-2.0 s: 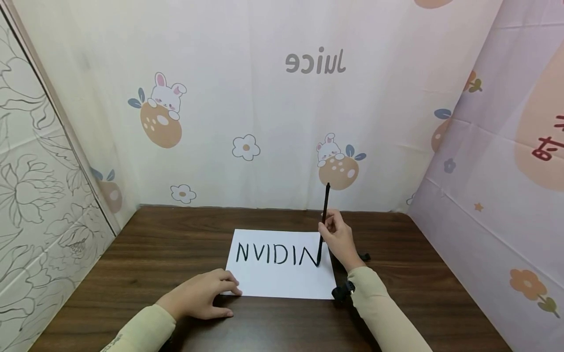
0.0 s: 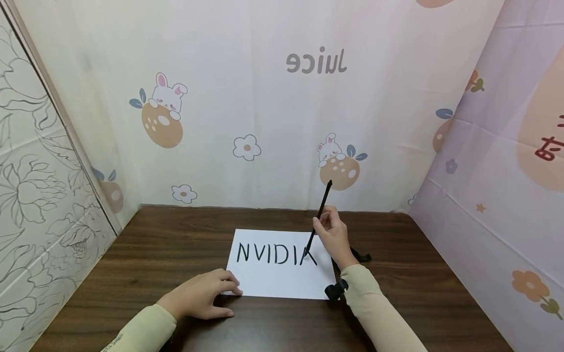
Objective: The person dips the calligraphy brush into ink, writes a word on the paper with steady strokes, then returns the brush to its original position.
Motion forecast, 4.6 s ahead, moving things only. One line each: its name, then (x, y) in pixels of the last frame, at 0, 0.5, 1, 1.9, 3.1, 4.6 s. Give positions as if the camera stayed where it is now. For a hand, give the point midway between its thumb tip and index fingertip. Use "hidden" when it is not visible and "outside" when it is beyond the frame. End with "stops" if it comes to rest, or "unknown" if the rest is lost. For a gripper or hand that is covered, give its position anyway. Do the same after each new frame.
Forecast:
black calligraphy brush: (318, 217) (317, 219) (317, 220) (320, 220) (325, 217) (353, 206)
right hand: (325, 218) (324, 218) (324, 219) (327, 220) (333, 217) (360, 202)

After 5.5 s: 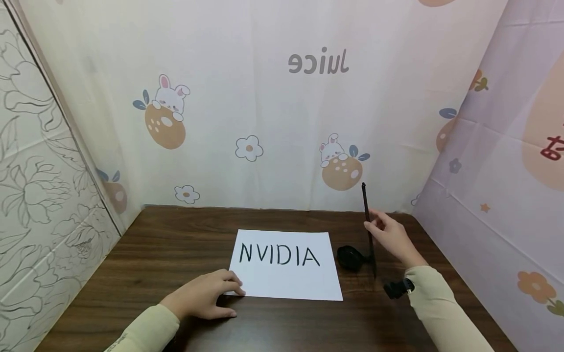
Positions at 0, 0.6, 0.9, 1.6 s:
black calligraphy brush: (369, 230) (367, 241) (367, 246) (365, 252)
right hand: (377, 216) (372, 228) (371, 232) (369, 237)

